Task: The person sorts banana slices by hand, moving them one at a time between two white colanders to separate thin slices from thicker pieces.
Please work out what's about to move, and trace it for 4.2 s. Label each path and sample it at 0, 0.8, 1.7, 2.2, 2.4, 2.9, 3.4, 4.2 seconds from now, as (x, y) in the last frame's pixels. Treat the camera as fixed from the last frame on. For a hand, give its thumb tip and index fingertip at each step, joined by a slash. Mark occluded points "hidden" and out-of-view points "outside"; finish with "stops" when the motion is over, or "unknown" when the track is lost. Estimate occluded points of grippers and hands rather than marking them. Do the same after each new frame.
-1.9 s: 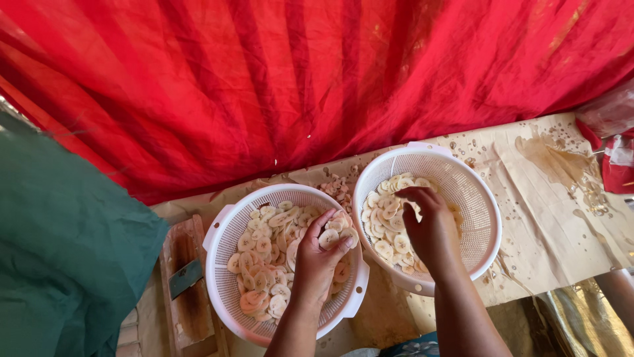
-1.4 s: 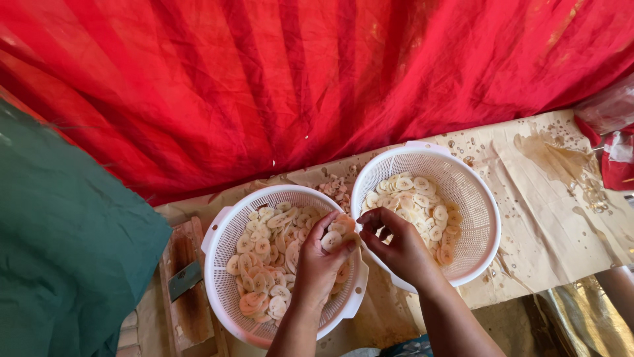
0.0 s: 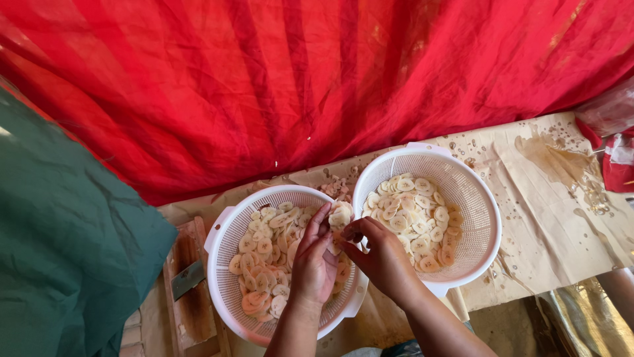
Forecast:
clump of round banana slices: (340, 217) (338, 216) (339, 221) (346, 227) (346, 227) (350, 234) (352, 241) (353, 241)
left hand: (327, 233)/(330, 203) (331, 231)/(329, 204) (339, 233)/(335, 209) (345, 230)/(350, 216) (347, 232)/(351, 219) (345, 233)/(350, 226) stops
right hand: (344, 248)/(346, 236) (364, 237)/(369, 230) (407, 209)/(404, 202) (353, 237)/(345, 221) (358, 234)/(347, 222) (359, 235)/(355, 227) (386, 213)/(388, 205) (377, 221)/(372, 217)

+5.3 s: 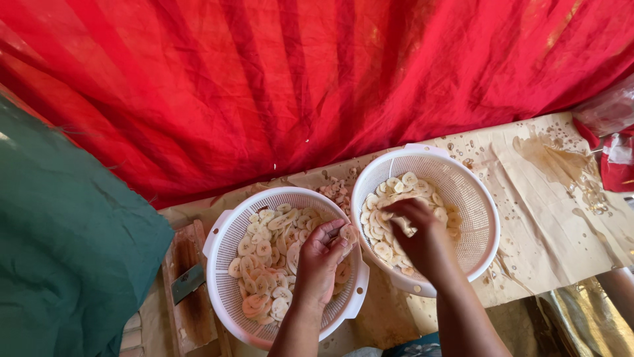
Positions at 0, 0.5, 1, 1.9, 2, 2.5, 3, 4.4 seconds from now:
bunch of mixed banana slices: hidden hidden hidden hidden hidden hidden (311, 259) (300, 239)
left hand: (346, 239)/(344, 222) (349, 237)/(348, 226) (351, 240)/(344, 218) (341, 248)/(332, 212) (345, 244)/(331, 209) (293, 238)/(291, 222) (310, 264)/(305, 258) (297, 252)/(295, 228)
right hand: (391, 221)/(386, 208) (360, 246)/(351, 234) (383, 224)/(377, 213) (357, 257)/(346, 242) (356, 257)/(347, 245) (419, 208)/(413, 199) (384, 226)/(376, 220) (374, 221)/(372, 210)

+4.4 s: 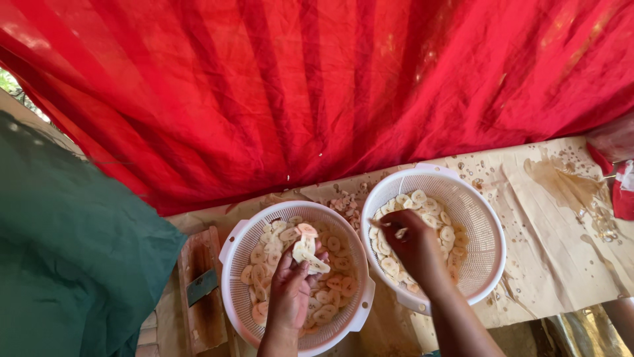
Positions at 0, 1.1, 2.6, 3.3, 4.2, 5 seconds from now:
bunch of mixed banana slices: (308, 249) (323, 256) (315, 254) (309, 254) (327, 256) (329, 251)
left hand: (304, 262)/(303, 238) (322, 266)/(325, 257) (320, 263)/(316, 249) (318, 263)/(311, 247) (318, 256)/(327, 247) (324, 262)/(322, 233)
right hand: (382, 234)/(380, 223) (341, 253)/(333, 241) (337, 274)/(338, 251) (414, 222)/(411, 217) (385, 225)/(379, 213) (371, 237)/(373, 224)

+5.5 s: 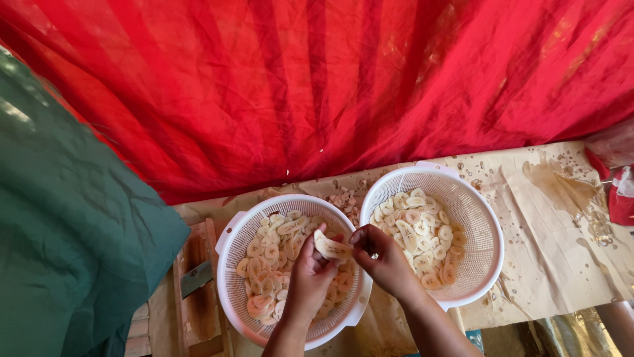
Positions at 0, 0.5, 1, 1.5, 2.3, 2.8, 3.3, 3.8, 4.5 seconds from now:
bunch of mixed banana slices: (332, 247) (335, 250) (371, 241) hidden hidden hidden hidden hidden hidden
small stack of long banana slices: hidden hidden hidden hidden (335, 257) (343, 242) (342, 239) (340, 234) (390, 239)
left hand: (338, 258)/(324, 225) (341, 262)/(338, 241) (348, 264)/(347, 260) (314, 273)/(312, 248) (334, 264)/(334, 253) (345, 244)/(345, 236) (341, 238)/(342, 230) (343, 238)/(345, 236) (383, 254)/(392, 237)
right hand: (354, 252)/(351, 243) (422, 207)/(416, 199) (375, 247)/(370, 232) (429, 220)/(425, 208) (350, 250)/(346, 244) (375, 238)/(373, 230) (369, 242)/(365, 240) (418, 222)/(415, 211) (405, 225)/(398, 219)

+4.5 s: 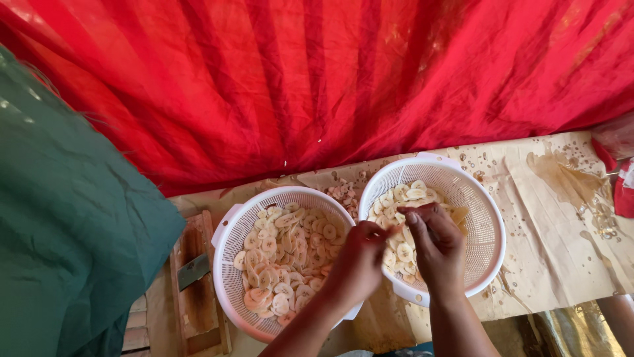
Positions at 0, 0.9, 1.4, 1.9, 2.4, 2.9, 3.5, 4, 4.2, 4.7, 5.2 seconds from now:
clump of long banana slices: hidden hidden (305, 231) (307, 246) (309, 245) (309, 247) (310, 247) (314, 246) (315, 239) (315, 226) (329, 229)
round banana slice: hidden hidden hidden hidden hidden hidden (334, 226) (337, 226) (371, 211) hidden hidden
left hand: (385, 247)/(394, 229) (283, 222)/(285, 204) (299, 230)/(302, 214) (309, 238)/(313, 220) (310, 238)/(314, 218) (313, 239)/(319, 217) (312, 236)/(317, 217) (313, 235)/(318, 218) (307, 233)/(313, 213) (319, 236)/(313, 209) (326, 236)/(328, 227)
right hand: (407, 217)/(401, 211) (357, 207)/(355, 196) (322, 233)/(319, 219) (338, 227)/(338, 221) (337, 234)/(333, 216) (337, 229)/(332, 222) (336, 241)/(335, 228) (343, 227)/(339, 225) (381, 209)/(376, 209) (326, 252)/(325, 230) (337, 245)/(334, 225)

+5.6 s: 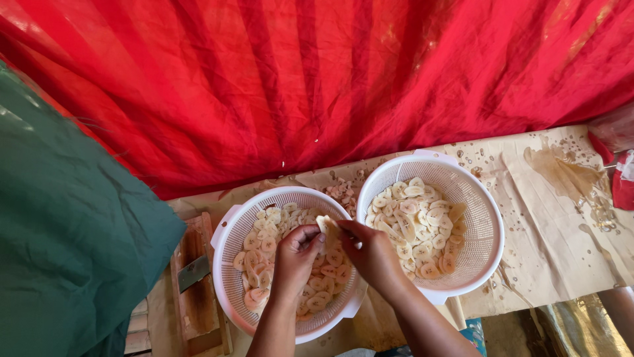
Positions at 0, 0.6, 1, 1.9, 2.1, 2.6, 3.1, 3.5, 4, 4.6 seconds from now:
clump of long banana slices: (328, 229) (350, 239) (359, 242) hidden hidden hidden hidden hidden hidden hidden
long banana slice: hidden hidden hidden (299, 231) (311, 227) (404, 205) hidden hidden hidden hidden
small clump of banana slices: hidden hidden hidden hidden hidden hidden hidden (301, 248) (300, 242) (325, 231)
left hand: (324, 236)/(327, 231) (346, 245)/(350, 232) (356, 246)/(358, 239) (293, 234)/(298, 225) (295, 235)/(301, 228) (297, 224)/(293, 218) (304, 261)/(301, 236) (295, 265)/(298, 242) (302, 243)/(295, 240) (317, 226)/(318, 225)
right hand: (342, 238)/(338, 222) (363, 227)/(369, 210) (391, 220)/(390, 214) (381, 226)/(382, 223) (354, 231)/(351, 220) (411, 203)/(409, 196) (426, 197)/(434, 180) (400, 205)/(403, 190) (349, 230)/(346, 217) (341, 233)/(340, 225)

